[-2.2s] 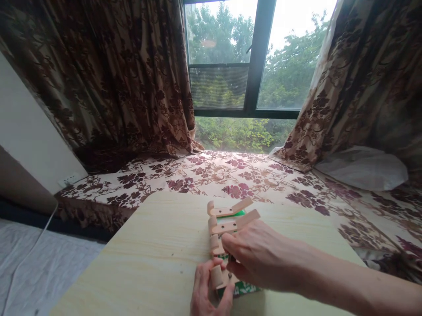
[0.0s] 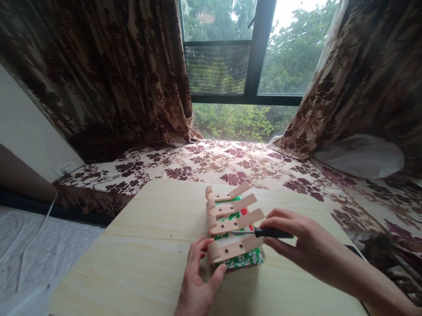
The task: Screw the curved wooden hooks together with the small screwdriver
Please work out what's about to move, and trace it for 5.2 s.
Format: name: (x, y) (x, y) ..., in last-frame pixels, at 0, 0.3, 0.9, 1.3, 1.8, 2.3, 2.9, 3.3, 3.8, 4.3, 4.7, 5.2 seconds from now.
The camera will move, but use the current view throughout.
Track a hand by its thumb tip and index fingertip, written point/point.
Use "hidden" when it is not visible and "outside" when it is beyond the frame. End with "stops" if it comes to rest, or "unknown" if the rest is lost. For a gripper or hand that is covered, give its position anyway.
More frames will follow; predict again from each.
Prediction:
curved wooden hooks on a green and white box: (233, 230) (234, 229) (233, 230) (234, 226) (237, 219) (246, 218) (240, 219) (219, 227) (220, 240) stops
small black-handled screwdriver: (262, 233) (263, 232) (267, 237) (285, 240) (275, 241) (269, 230) (315, 240) (279, 246) (211, 235) (206, 240) (203, 249) (205, 247)
left hand: (218, 262)/(212, 243) (223, 258)/(219, 242) (225, 264)/(221, 253) unknown
right hand: (265, 238)/(258, 236) (265, 238)/(258, 235) (271, 246)/(263, 229) (284, 240)/(284, 238) (373, 274)/(356, 265) (411, 280)/(390, 267) (329, 246)/(326, 241) (286, 243)/(282, 242) (208, 232)/(216, 239) (205, 238)/(215, 246) (201, 246)/(210, 251) (202, 241)/(211, 244)

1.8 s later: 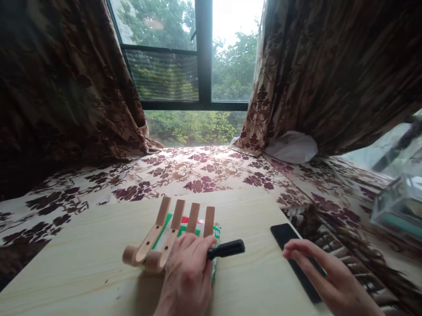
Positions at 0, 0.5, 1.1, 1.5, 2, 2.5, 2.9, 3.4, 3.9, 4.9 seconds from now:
curved wooden hooks on a green and white box: (178, 241) (185, 238) (180, 240) (163, 255) (168, 269) (170, 268) (170, 267) (171, 269) stops
small black-handled screwdriver: (218, 252) (211, 242) (238, 244) (208, 263) (135, 277) (131, 285) (128, 299) (133, 294) (138, 284) hidden
left hand: (210, 250)/(221, 243) (206, 244)/(214, 231) (213, 263)/(210, 234) (132, 298)/(127, 273) (143, 301)/(140, 278) (143, 302)/(142, 281) (146, 308)/(144, 282) (148, 311)/(142, 280) (148, 310)/(141, 280) (143, 315)/(138, 286)
right hand: (294, 253)/(286, 248) (319, 245)/(309, 238) (249, 246)/(247, 242) (215, 258)/(211, 258) (128, 276)/(144, 279) (128, 284)/(143, 288) (123, 297)/(139, 297) (128, 288)/(143, 285) (134, 278)/(146, 274) (126, 298)/(133, 303)

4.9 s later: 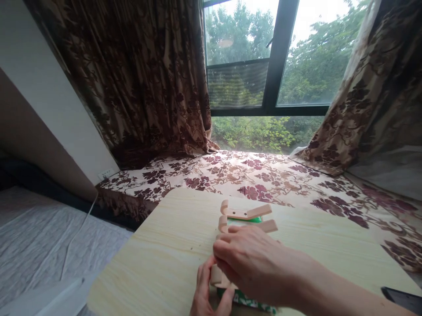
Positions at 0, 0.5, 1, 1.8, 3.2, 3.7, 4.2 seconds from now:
curved wooden hooks on a green and white box: (241, 260) (242, 260) (241, 260) (241, 260) (249, 253) (252, 255) (255, 256)
small black-handled screwdriver: hidden hidden hidden (231, 266) hidden (316, 261) (320, 270)
left hand: (223, 284)/(215, 258) (225, 287)/(216, 258) (224, 287)/(215, 259) (225, 285)/(215, 256) (239, 292)/(222, 254) unknown
right hand: (226, 264)/(232, 271) (226, 268)/(229, 275) (227, 266)/(231, 275) (225, 247)/(234, 252) unknown

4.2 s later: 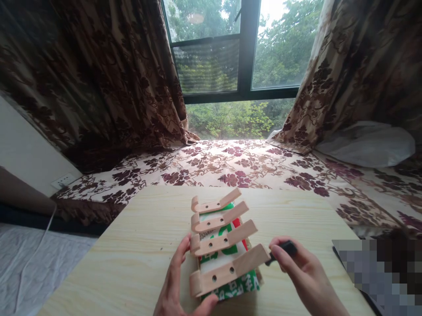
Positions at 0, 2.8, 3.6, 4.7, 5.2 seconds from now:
small black-handled screwdriver: (280, 252) (217, 255) (203, 261) (207, 262) (205, 265)
left hand: (203, 287)/(184, 243) (207, 280)/(207, 261) (202, 273)/(202, 258) (202, 276)/(202, 261) (203, 280)/(204, 262)
right hand: (272, 245)/(270, 254) (221, 256)/(215, 258) (211, 260)/(206, 264) (206, 257)/(207, 262) (208, 257)/(207, 264)

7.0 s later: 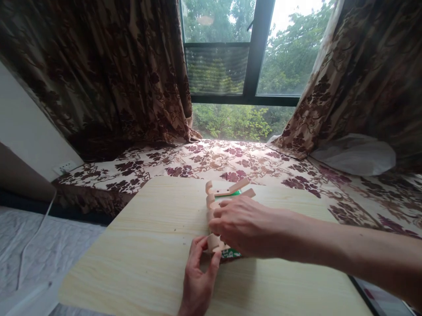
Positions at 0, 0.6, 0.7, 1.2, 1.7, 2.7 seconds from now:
small black-handled screwdriver: hidden (225, 236) (226, 236) (260, 212) (250, 215) (242, 232)
right hand: (224, 236)/(227, 237) (224, 229)/(230, 233) (223, 224)/(232, 228) (259, 208)/(265, 214) (255, 215)/(255, 220) (245, 228)/(246, 236)

